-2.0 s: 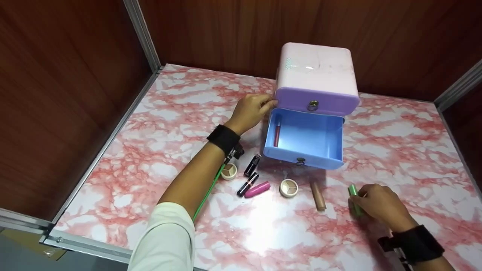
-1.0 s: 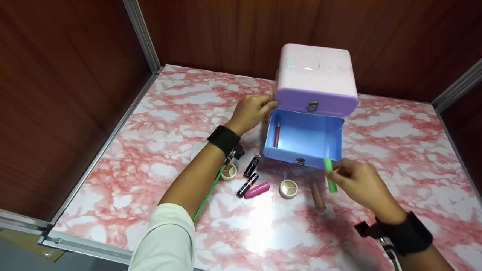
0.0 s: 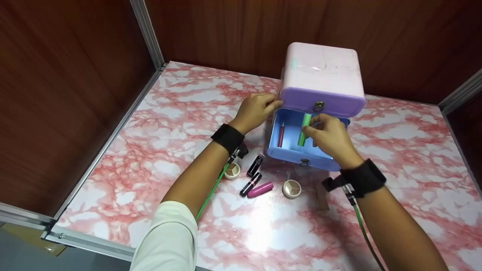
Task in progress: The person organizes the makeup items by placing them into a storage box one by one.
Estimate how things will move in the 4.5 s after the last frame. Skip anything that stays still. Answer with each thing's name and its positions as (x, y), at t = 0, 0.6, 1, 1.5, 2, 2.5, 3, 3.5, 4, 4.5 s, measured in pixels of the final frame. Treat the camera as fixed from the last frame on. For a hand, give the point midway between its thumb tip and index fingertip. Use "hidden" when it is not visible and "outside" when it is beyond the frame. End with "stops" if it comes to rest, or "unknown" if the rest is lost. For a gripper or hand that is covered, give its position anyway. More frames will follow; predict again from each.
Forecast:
green lip balm tube: (304, 129) (291, 136) (288, 138) stops
right hand: (308, 125) (296, 131) (293, 134) (290, 135) (293, 134) (302, 132) (326, 133) (339, 154) (335, 179) (327, 186)

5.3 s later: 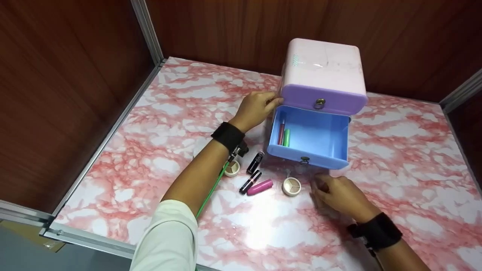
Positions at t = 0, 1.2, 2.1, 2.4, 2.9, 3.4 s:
brown lipstick tube: (318, 193) (319, 191) (312, 155) (314, 146) (311, 132) (303, 135)
right hand: (317, 184) (317, 178) (317, 142) (319, 132) (317, 119) (307, 126)

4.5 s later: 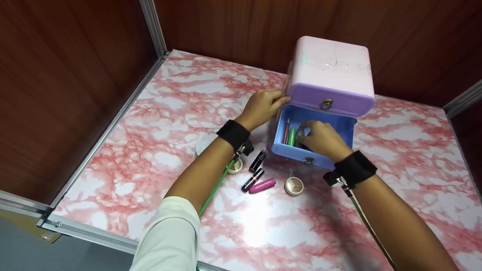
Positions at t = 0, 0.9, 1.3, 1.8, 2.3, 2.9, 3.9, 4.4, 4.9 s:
pink lipstick tube: (262, 186) (262, 186) (262, 186) (262, 186) (262, 186) (260, 187) (278, 185) (318, 138) (316, 130)
right hand: (301, 134) (309, 129) (311, 128) (302, 159) (274, 184) (267, 184) (278, 183) (321, 124) (320, 120)

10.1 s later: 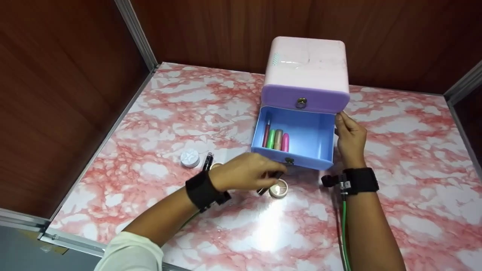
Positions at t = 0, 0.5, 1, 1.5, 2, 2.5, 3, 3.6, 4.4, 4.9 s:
black lipstick with silver band: (270, 183) (291, 135) (302, 134) (298, 139) (296, 141) stops
left hand: (286, 175) (303, 125) (314, 124) (311, 132) (306, 136) (304, 138) (306, 137) (301, 133) (269, 147) (251, 144)

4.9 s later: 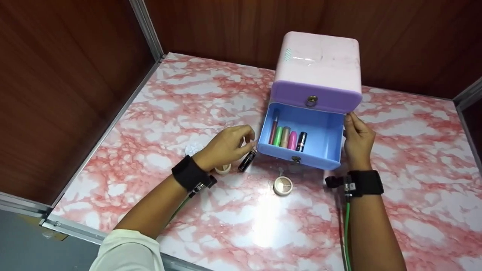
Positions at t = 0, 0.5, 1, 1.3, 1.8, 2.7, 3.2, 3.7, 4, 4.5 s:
black lipstick with clear top: (247, 161) (247, 161) (247, 160) (247, 160) (248, 158) (251, 129) (276, 126) (301, 121) (311, 128) (318, 139)
left hand: (258, 140) (258, 150) (257, 151) (256, 153) (258, 151) (262, 117) (287, 113) (312, 109) (323, 116) (331, 128)

